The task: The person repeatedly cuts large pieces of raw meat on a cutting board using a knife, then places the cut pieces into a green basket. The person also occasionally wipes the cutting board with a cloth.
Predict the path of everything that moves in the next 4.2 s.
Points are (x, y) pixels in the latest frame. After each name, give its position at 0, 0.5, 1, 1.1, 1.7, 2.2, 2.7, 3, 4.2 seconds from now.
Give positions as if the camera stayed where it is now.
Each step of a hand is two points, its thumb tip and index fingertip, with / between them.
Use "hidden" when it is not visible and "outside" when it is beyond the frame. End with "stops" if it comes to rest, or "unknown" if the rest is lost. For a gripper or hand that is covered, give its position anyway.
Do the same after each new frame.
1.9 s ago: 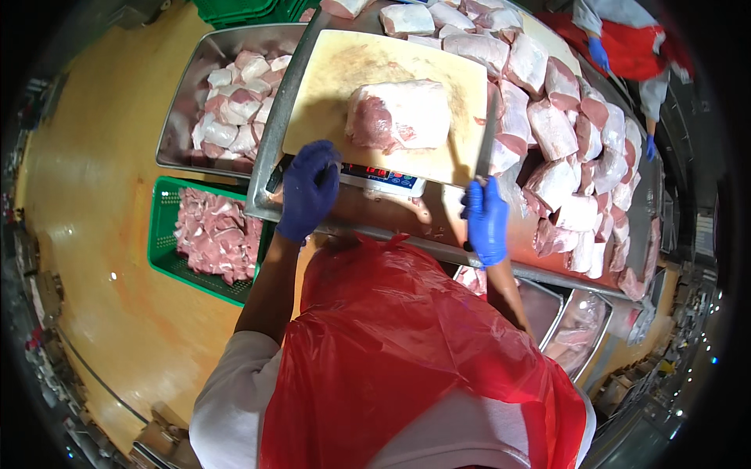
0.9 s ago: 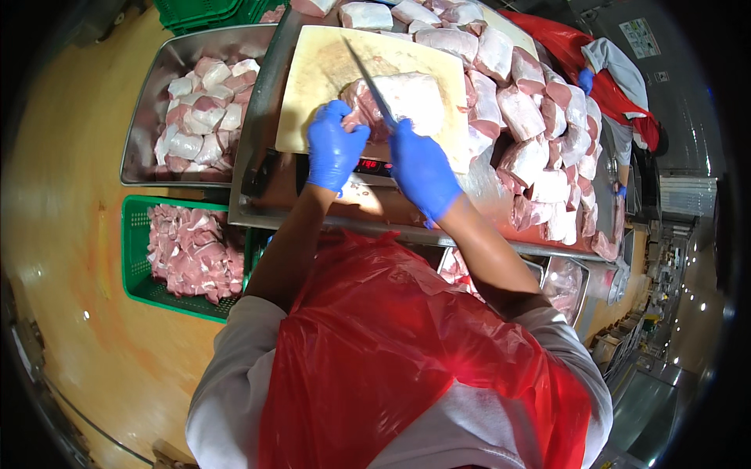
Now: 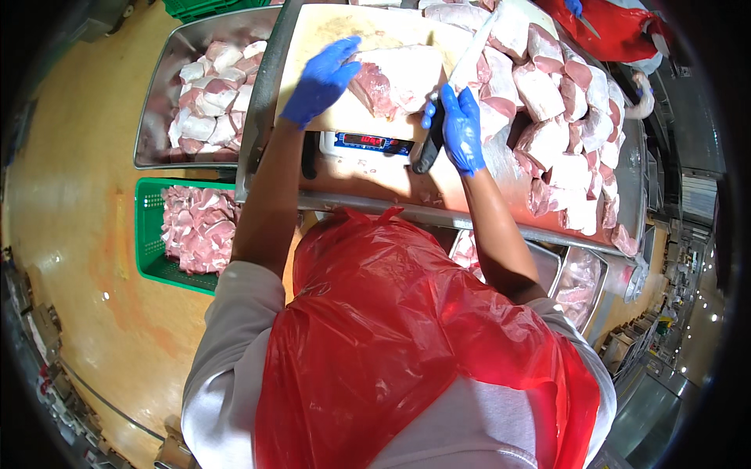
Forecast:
black-handled butcher knife: (454, 84) (381, 81) (450, 161) (437, 131) (446, 173) (463, 94) (458, 53) (375, 75) (453, 172)
fat-capped pork chunk with ragged end: (397, 80) (401, 69) (393, 74) (395, 75) (400, 80) (400, 80) (400, 80) (404, 77) (415, 101)
pink meat trimming: hidden hidden hidden (359, 92) (262, 144) hidden hidden hidden hidden
left hand: (354, 69)/(355, 51) (352, 94)/(344, 93) (359, 91)/(347, 79) (366, 89)/(353, 76) (249, 139)/(245, 139) (341, 61)/(343, 47) (352, 107)/(348, 99) (353, 97)/(352, 92) (344, 145)/(338, 141)
right hand: (448, 89)/(443, 96) (389, 110)/(397, 104) (465, 190)/(470, 180) (451, 166)/(457, 156) (463, 196)/(467, 187) (450, 99)/(443, 104) (444, 71)/(447, 79) (369, 96)/(382, 93) (469, 190)/(468, 179)

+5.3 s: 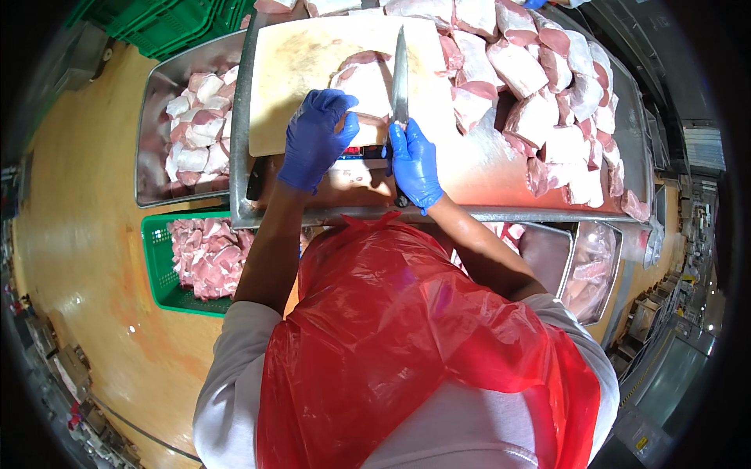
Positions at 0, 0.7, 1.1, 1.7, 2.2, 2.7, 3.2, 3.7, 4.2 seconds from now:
black-handled butcher knife: (400, 108) (374, 117) (363, 113) (403, 105) (350, 109) (341, 108) (462, 158) (461, 107) (343, 33)
fat-capped pork chunk with ragged end: (366, 87) (368, 88) (369, 85) (366, 87) (367, 86) (367, 88) (367, 88) (367, 88) (300, 86)
thin strip of fatty meat: hidden hidden hidden hidden (328, 107) (322, 118) (183, 236) hidden hidden
left hand: (349, 117)/(351, 102) (344, 114)/(341, 107) (341, 111)/(338, 106) (355, 118)/(352, 100) (329, 111)/(319, 104) (309, 132)/(309, 128) (186, 227)/(182, 219) (287, 65)/(286, 54) (336, 89)/(333, 72)
right hand: (394, 125)/(393, 134) (377, 151)/(386, 149) (370, 144)/(380, 144) (396, 129)/(406, 130) (366, 143)/(370, 130) (369, 147)/(373, 133) (464, 182)/(470, 184) (451, 109)/(438, 116) (351, 85)/(351, 70)

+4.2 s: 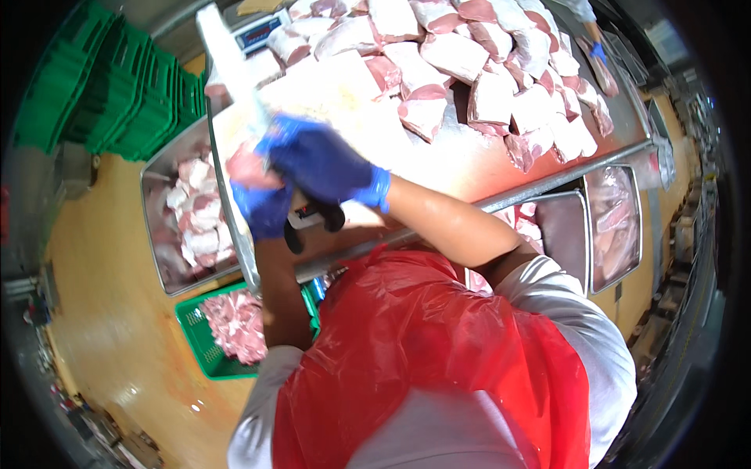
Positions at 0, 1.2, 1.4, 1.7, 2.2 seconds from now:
black-handled butcher knife: (258, 117) (537, 219) (524, 199) (521, 190) (473, 130)
oblong pork loin chunk: (454, 55) (465, 59) (468, 57) (442, 88) (304, 124)
left hand: (286, 156)/(279, 141) (463, 75)/(474, 40) (478, 72)/(468, 41) (425, 68)/(432, 70) (316, 128)/(291, 98)
right hand: (283, 159)/(279, 145) (529, 224)/(520, 221) (518, 204)/(509, 200) (516, 194)/(507, 192) (469, 139)/(464, 143)

